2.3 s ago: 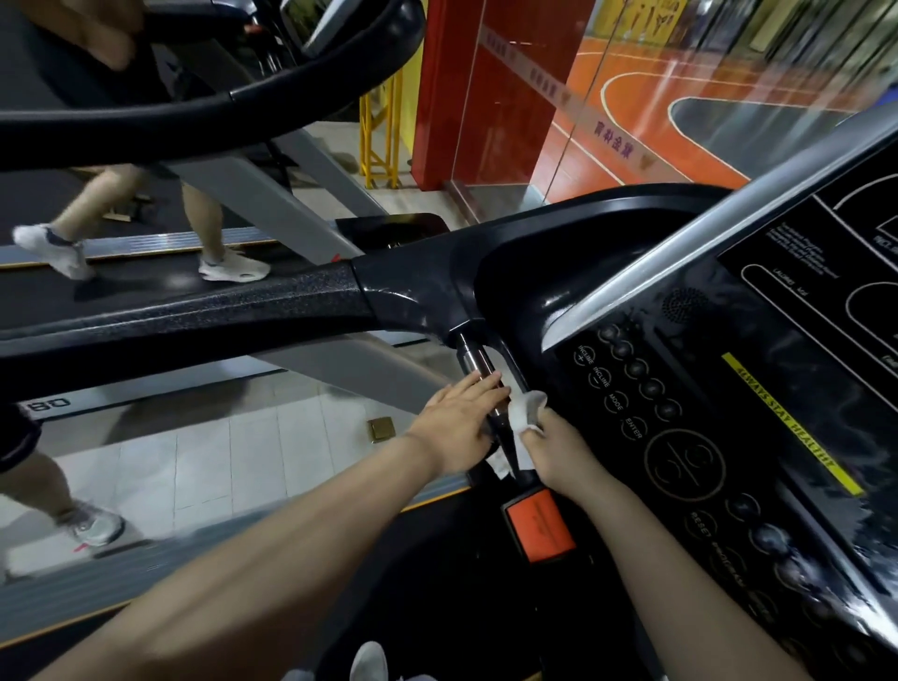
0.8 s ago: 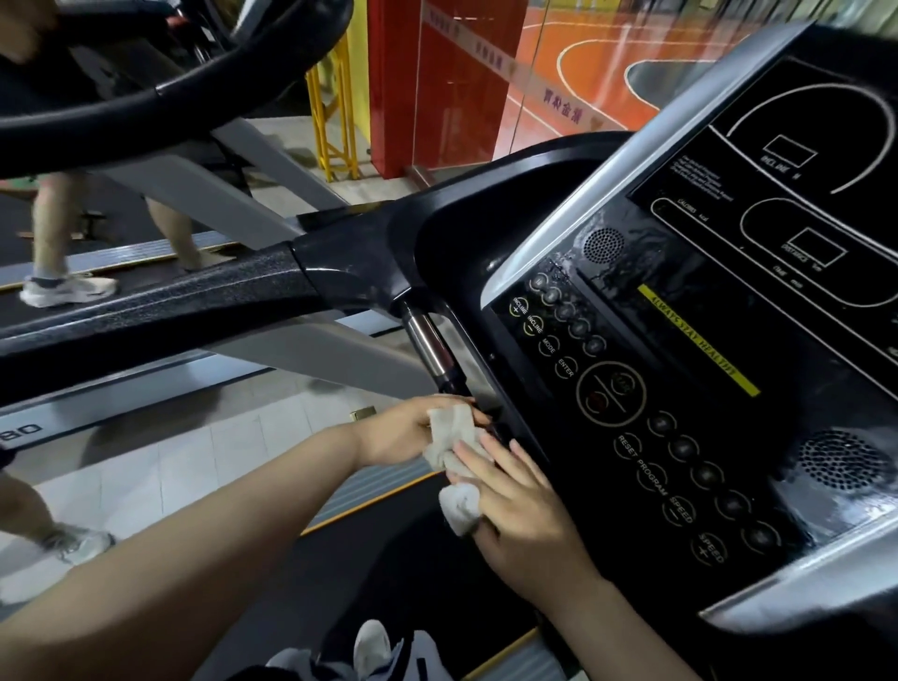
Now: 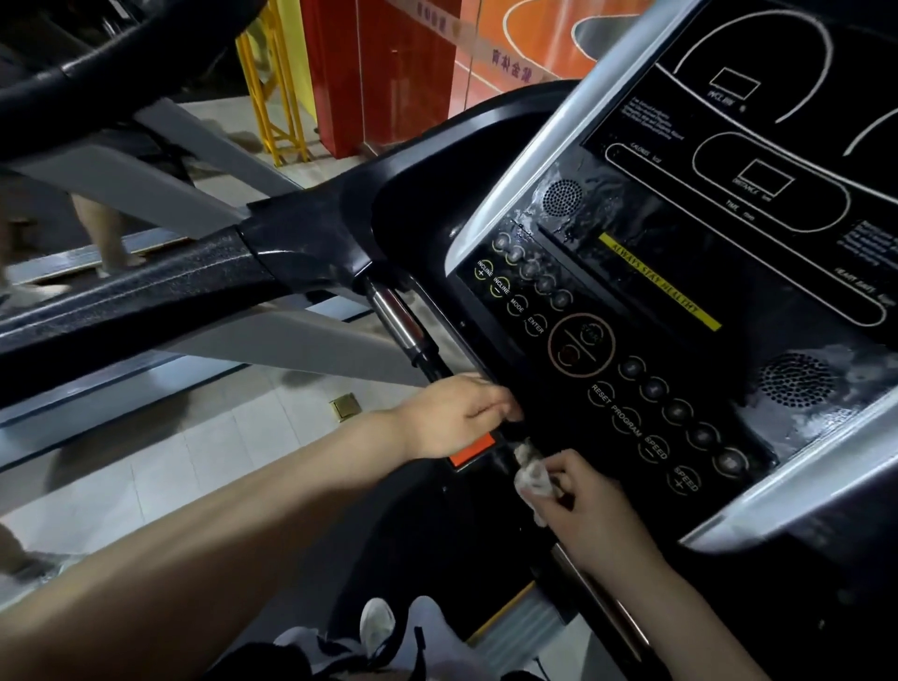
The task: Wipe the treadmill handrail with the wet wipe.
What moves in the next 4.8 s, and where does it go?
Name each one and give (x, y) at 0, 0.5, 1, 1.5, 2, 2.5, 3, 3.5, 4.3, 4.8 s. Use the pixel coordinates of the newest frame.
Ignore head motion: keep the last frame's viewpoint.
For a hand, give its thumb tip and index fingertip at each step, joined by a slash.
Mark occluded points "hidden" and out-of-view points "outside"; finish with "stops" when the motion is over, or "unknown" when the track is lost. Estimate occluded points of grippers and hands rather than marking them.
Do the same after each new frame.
white wet wipe: (533, 483) (513, 500) (540, 507) (517, 524) (547, 533) (602, 631) (522, 534) outside (366, 485) (153, 377)
left hand: (502, 407)/(513, 418) (503, 412)/(504, 425) (504, 407)/(510, 420) (504, 409)/(506, 425) (506, 410)/(506, 426) (506, 408)/(513, 420) (506, 405)/(513, 420) (506, 407)/(514, 418) (355, 439)/(374, 436) (139, 373)/(125, 376)
right hand: (521, 483)/(531, 481) (498, 497)/(537, 491) (520, 502)/(524, 502) (546, 553)/(554, 504) (512, 542)/(551, 494) outside/(622, 610) (517, 526)/(547, 500) outside/(677, 664) (378, 489)/(381, 462) (125, 392)/(159, 365)

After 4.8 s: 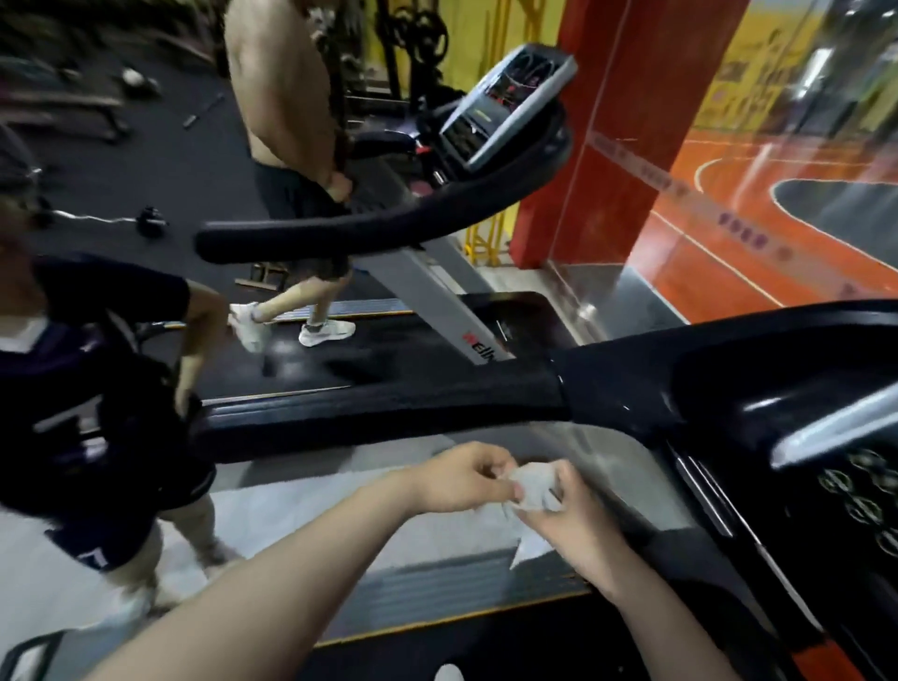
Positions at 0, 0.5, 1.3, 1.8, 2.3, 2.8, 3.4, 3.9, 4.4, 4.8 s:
white wet wipe: (533, 498) (505, 394) (502, 330) (485, 346) (486, 342) (573, 331) (464, 359) (325, 380) (274, 392) (231, 403)
left hand: (525, 491)/(516, 491) (474, 385)/(479, 376) (495, 298)/(503, 317) (486, 326)/(490, 336) (500, 305)/(483, 315) (507, 320)/(509, 327) (416, 346)/(428, 347) (280, 378)/(277, 395) (207, 375)/(235, 381) (178, 420)/(211, 415)
right hand: (506, 502)/(533, 486) (522, 396)/(521, 384) (505, 327)/(502, 339) (491, 323)/(496, 344) (504, 326)/(509, 314) (584, 319)/(580, 318) (454, 361)/(462, 367) (305, 389)/(324, 391) (307, 378)/(330, 397) (270, 384)/(292, 408)

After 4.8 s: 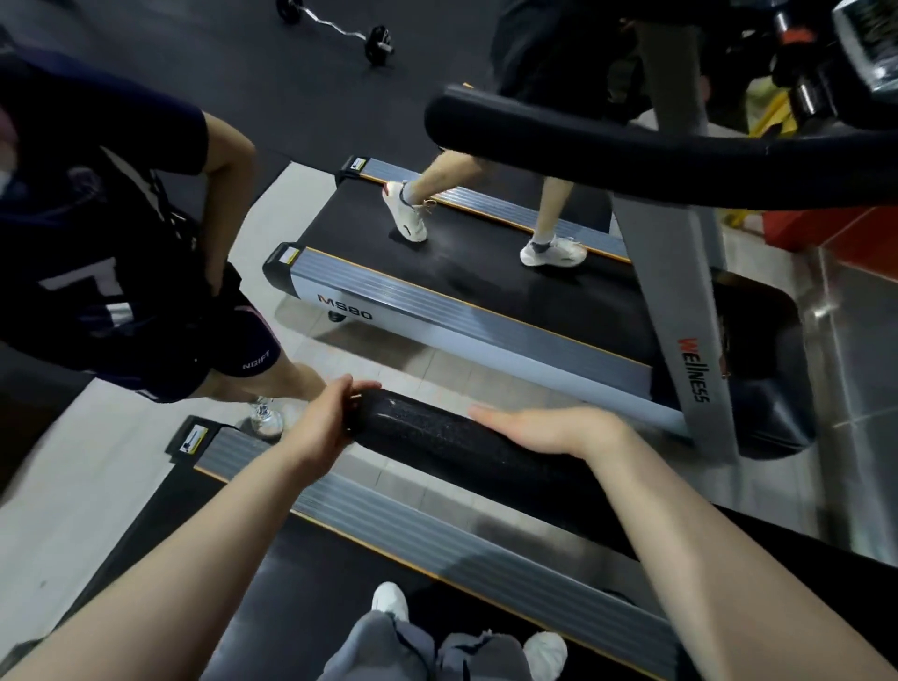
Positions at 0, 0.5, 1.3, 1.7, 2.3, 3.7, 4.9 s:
white wet wipe: (413, 407) (344, 392) (677, 485) outside outside outside hidden
left hand: (347, 378)/(382, 387) (313, 383)/(347, 388) (452, 531)/(479, 477) (587, 631)/(625, 591) outside outside unknown
right hand: (470, 404)/(476, 427) (348, 390)/(357, 413) (696, 538)/(669, 491) outside outside outside unknown

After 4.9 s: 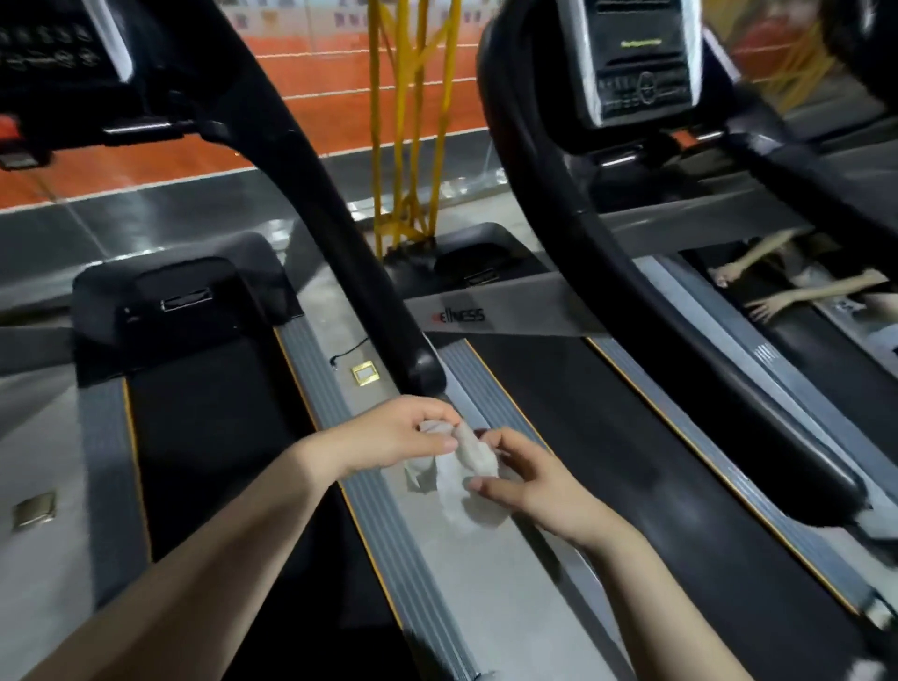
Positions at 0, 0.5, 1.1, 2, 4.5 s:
white wet wipe: (460, 473) (637, 454) (566, 384) (479, 344) (235, 331)
left hand: (456, 439)/(462, 438) (594, 413)/(594, 413) (551, 361)/(551, 368) (472, 335)/(473, 339) (232, 336)/(226, 335)
right hand: (462, 482)/(469, 460) (666, 454)/(684, 464) (579, 376)/(578, 383) (484, 339)/(476, 335) (272, 316)/(253, 308)

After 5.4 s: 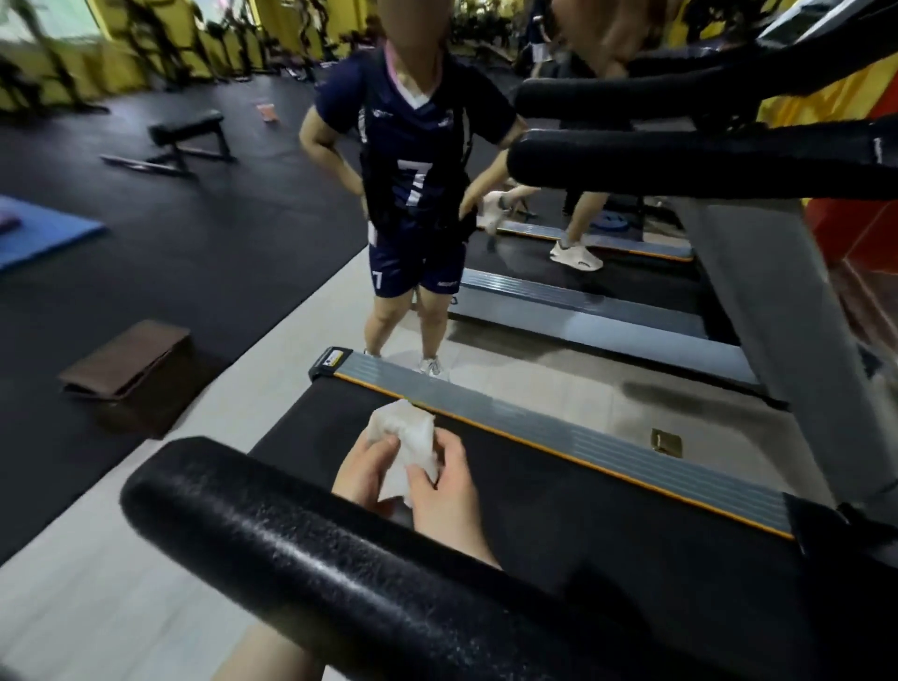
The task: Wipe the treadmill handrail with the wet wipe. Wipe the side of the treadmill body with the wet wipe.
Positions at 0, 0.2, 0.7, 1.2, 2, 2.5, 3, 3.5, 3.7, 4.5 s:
white wet wipe: (403, 440) (367, 503) outside outside outside outside outside outside outside outside

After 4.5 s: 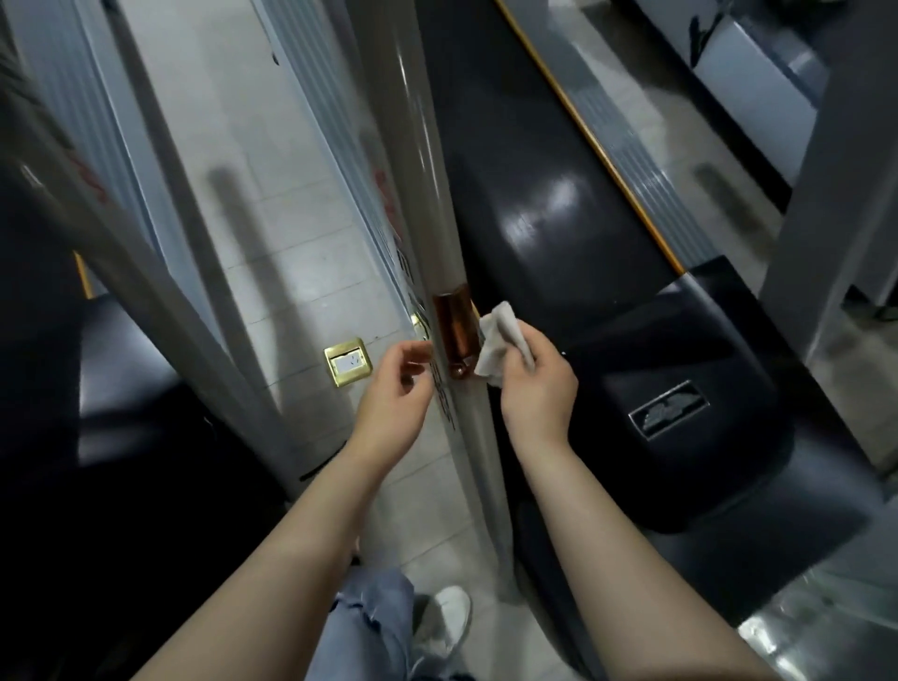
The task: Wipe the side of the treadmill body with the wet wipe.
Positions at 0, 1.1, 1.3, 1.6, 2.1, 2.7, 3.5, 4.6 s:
white wet wipe: (500, 341) outside (388, 7) outside outside outside outside hidden
left hand: (426, 369)/(435, 345) (307, 95)/(328, 43) (282, 2)/outside outside outside outside outside unknown
right hand: (516, 350)/(502, 318) outside (337, 96)/outside outside outside outside outside unknown

